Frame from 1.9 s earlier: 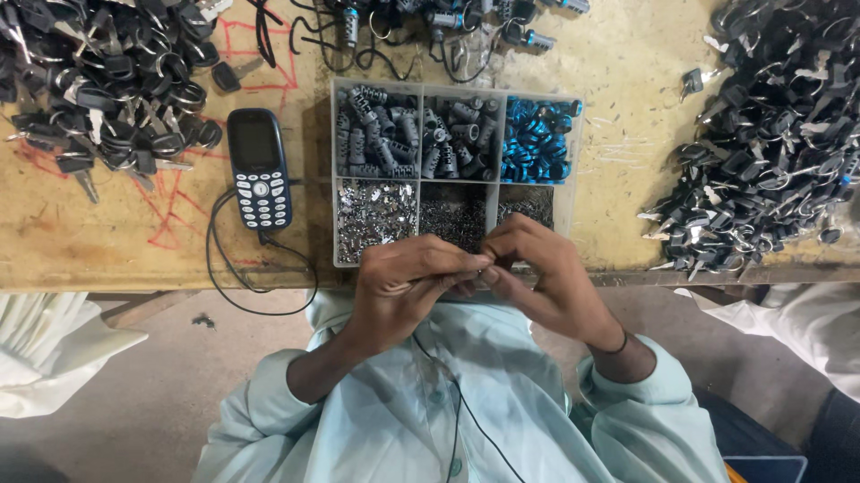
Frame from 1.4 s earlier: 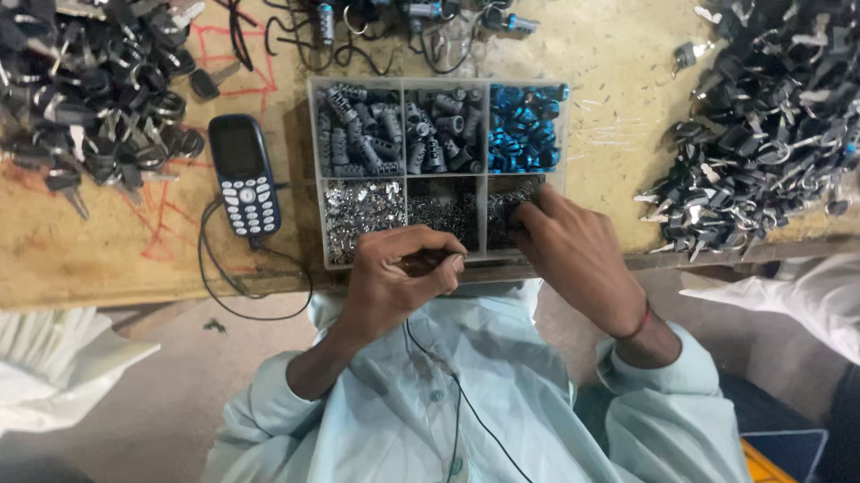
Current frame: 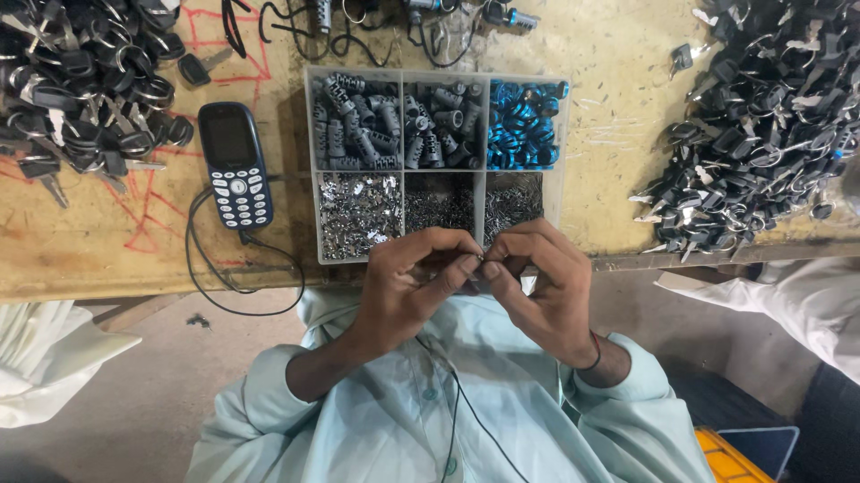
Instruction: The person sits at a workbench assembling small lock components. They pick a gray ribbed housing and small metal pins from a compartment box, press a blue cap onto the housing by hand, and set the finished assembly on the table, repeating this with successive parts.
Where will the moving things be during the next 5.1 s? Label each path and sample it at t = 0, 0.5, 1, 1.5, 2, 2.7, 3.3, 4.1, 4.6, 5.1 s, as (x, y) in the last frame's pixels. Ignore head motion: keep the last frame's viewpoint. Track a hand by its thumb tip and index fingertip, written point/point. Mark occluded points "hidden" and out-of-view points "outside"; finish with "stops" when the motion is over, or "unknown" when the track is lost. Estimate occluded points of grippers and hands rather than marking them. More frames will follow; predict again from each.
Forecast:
gray ribbed lock housing: hidden hidden hidden (489, 238) (484, 259) (479, 268) (462, 245) hidden hidden (479, 252)
blue lock cap: hidden hidden hidden hidden hidden hidden hidden (527, 168) (495, 242) (480, 244)
left hand: (467, 263)/(474, 252) (463, 277)/(469, 267) (459, 245)/(466, 241) (462, 262)/(469, 260) (471, 271)/(461, 267) (470, 276)/(456, 274) (457, 251)/(448, 244) (472, 257)/(474, 244) (469, 271)/(472, 261) (451, 286)/(472, 261)
right hand: (490, 265)/(496, 254) (491, 267)/(483, 249) (488, 157)/(495, 137) (495, 253)/(495, 205) (493, 260)/(479, 239) (504, 274)/(480, 252) (486, 258)/(466, 230) (534, 181)/(551, 165) (506, 251)/(508, 238) (466, 282)/(464, 254)

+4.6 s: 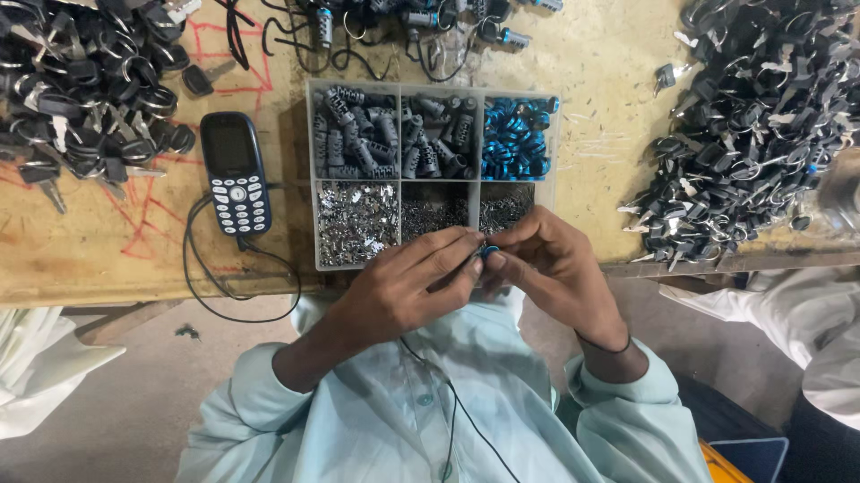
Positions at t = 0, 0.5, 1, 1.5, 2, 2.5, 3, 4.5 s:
gray ribbed lock housing: hidden (473, 260) (445, 253) (444, 254) (441, 257) (446, 261) hidden (590, 155)
blue lock cap: (489, 251) (476, 253) (462, 254) (462, 255) (461, 259) (463, 265) (467, 269) (591, 169)
black-headed keys on a ring: hidden hidden hidden hidden (568, 168) (610, 225) (491, 267) (586, 193)
left hand: (464, 279)/(467, 269) (446, 294)/(467, 268) (452, 263)/(461, 238) (455, 270)/(459, 244) (453, 274)/(458, 246) (457, 275)/(465, 254) (439, 274)/(462, 245) (385, 236)/(373, 234)
right hand: (500, 259)/(502, 247) (461, 290)/(459, 262) (649, 171)/(651, 159) (583, 187)/(588, 150) (576, 171)/(581, 164) (617, 216)/(621, 216) (522, 279)/(494, 231) (440, 231)/(448, 222)

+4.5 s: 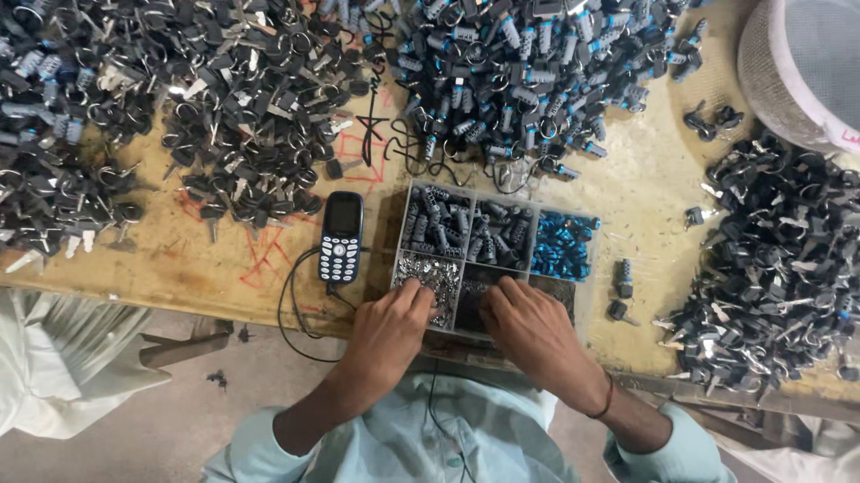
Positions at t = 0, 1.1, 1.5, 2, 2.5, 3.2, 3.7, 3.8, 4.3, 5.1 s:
left hand: (434, 310)/(424, 306) (438, 305)/(442, 291) (435, 310)/(440, 295) (493, 333)/(489, 315) (497, 329)/(506, 313) (486, 332)/(491, 323) (487, 328)/(493, 324) (485, 332)/(488, 327) (480, 331)/(480, 322) (493, 349)/(499, 341)
right hand: (483, 315)/(492, 308) (503, 310)/(505, 304) (510, 314)/(510, 312) (524, 333)/(512, 336) (517, 325)/(504, 327) (504, 330)/(504, 314) (502, 323)/(506, 302) (511, 321)/(517, 298) (563, 324)/(565, 315) (512, 358)/(524, 351)

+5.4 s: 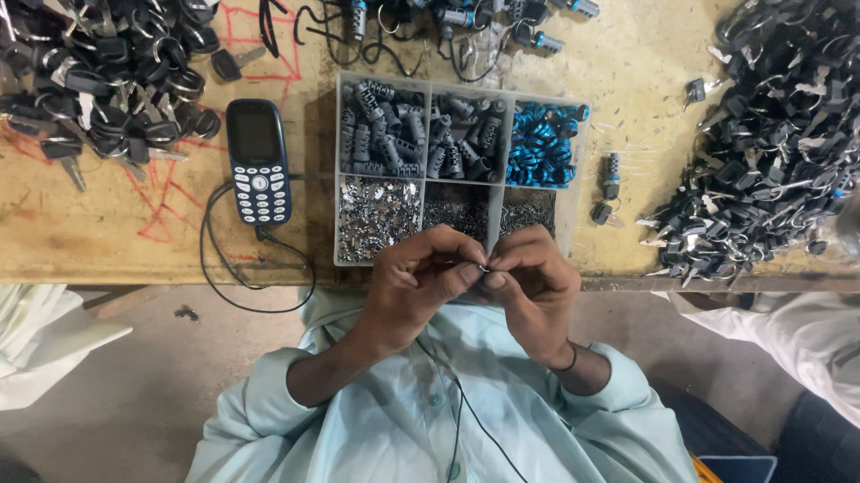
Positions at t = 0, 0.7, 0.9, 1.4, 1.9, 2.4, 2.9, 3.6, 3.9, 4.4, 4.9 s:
gray ribbed lock housing: hidden hidden hidden hidden (496, 140) (499, 259) (486, 269) (481, 248) (481, 268) stops
right hand: (493, 273)/(499, 266) (495, 266)/(500, 259) (490, 271)/(502, 265) (482, 254)/(479, 228) (497, 150)/(505, 127) (509, 262)/(504, 242) (515, 274)/(494, 255) (498, 267)/(491, 238) (555, 157)/(558, 152) (556, 145)/(561, 136) (545, 218)/(541, 206)

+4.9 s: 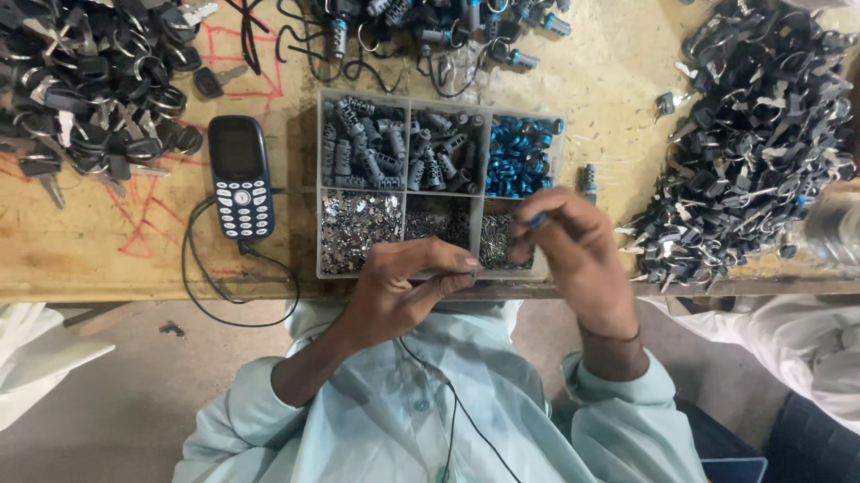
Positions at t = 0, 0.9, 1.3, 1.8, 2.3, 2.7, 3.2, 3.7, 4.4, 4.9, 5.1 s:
gray ribbed lock housing: (589, 176) (589, 176) (589, 176) (589, 176) (472, 222) (473, 242) (465, 252) (479, 228) (463, 244) hidden hidden
blue lock cap: (589, 192) (589, 192) (589, 192) (589, 192) (484, 229) (481, 246) (479, 257) (484, 233) hidden hidden hidden
black-headed keys on a ring: (584, 212) (584, 212) (584, 212) (582, 214) (515, 257) (501, 268) (506, 283) (488, 268) (485, 274) hidden hidden
gray ribbed lock housing: (470, 275) (470, 274) (468, 279) (465, 286) (473, 280) (472, 289) (471, 300) (466, 296) (466, 296) hidden hidden
blue lock cap: (536, 220) hidden hidden (479, 286) (485, 283) (478, 293) (483, 300) (476, 292) (478, 293) hidden hidden
left hand: (467, 282)/(467, 268) (457, 300)/(457, 287) (459, 310)/(476, 283) (471, 288)/(478, 270) (453, 284)/(465, 271) (452, 301)/(465, 284) (475, 305)/(468, 295) (467, 300)/(460, 282) (475, 312)/(460, 287) (393, 259)/(382, 246) (386, 253)/(374, 247)
right hand: (527, 227)/(524, 216) (486, 273)/(492, 263) (472, 301)/(483, 279) (578, 240)/(598, 222) (501, 273)/(546, 257) (481, 323)/(525, 257) (531, 302)/(551, 293) (458, 334)/(499, 269) (485, 317)/(504, 251) (472, 257)/(474, 237) (451, 249)/(457, 236)

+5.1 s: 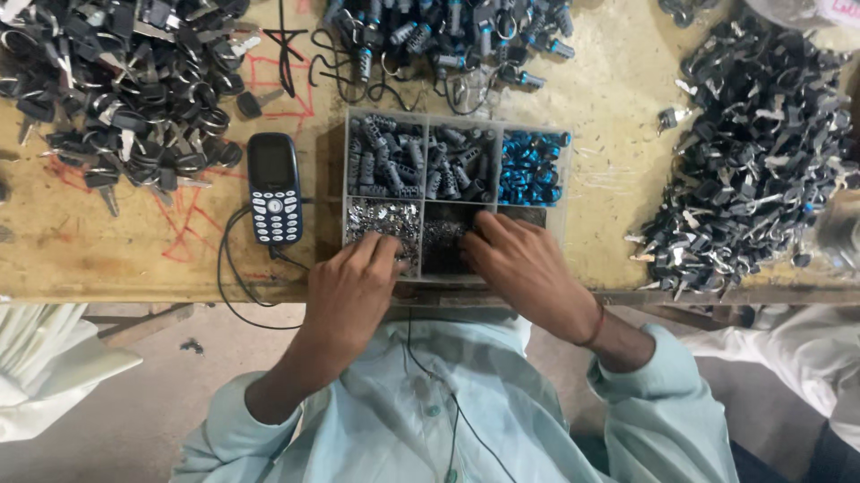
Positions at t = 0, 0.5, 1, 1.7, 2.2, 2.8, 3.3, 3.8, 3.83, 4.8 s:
left hand: (403, 264)/(392, 258) (398, 267)/(386, 263) (425, 270)/(422, 263) (456, 285)/(461, 276) (460, 288)/(461, 276) (461, 299)/(467, 290) (460, 270)/(464, 263) (465, 276)/(466, 266) (465, 277)/(466, 268) (475, 288)/(475, 277)
right hand: (465, 260)/(470, 248) (455, 261)/(464, 250) (468, 266)/(466, 260) (476, 283)/(474, 281) (480, 290)/(496, 265) (480, 292)/(481, 248) (529, 260)/(538, 250) (534, 252)/(537, 239) (535, 252)/(539, 239) (491, 291)/(502, 281)

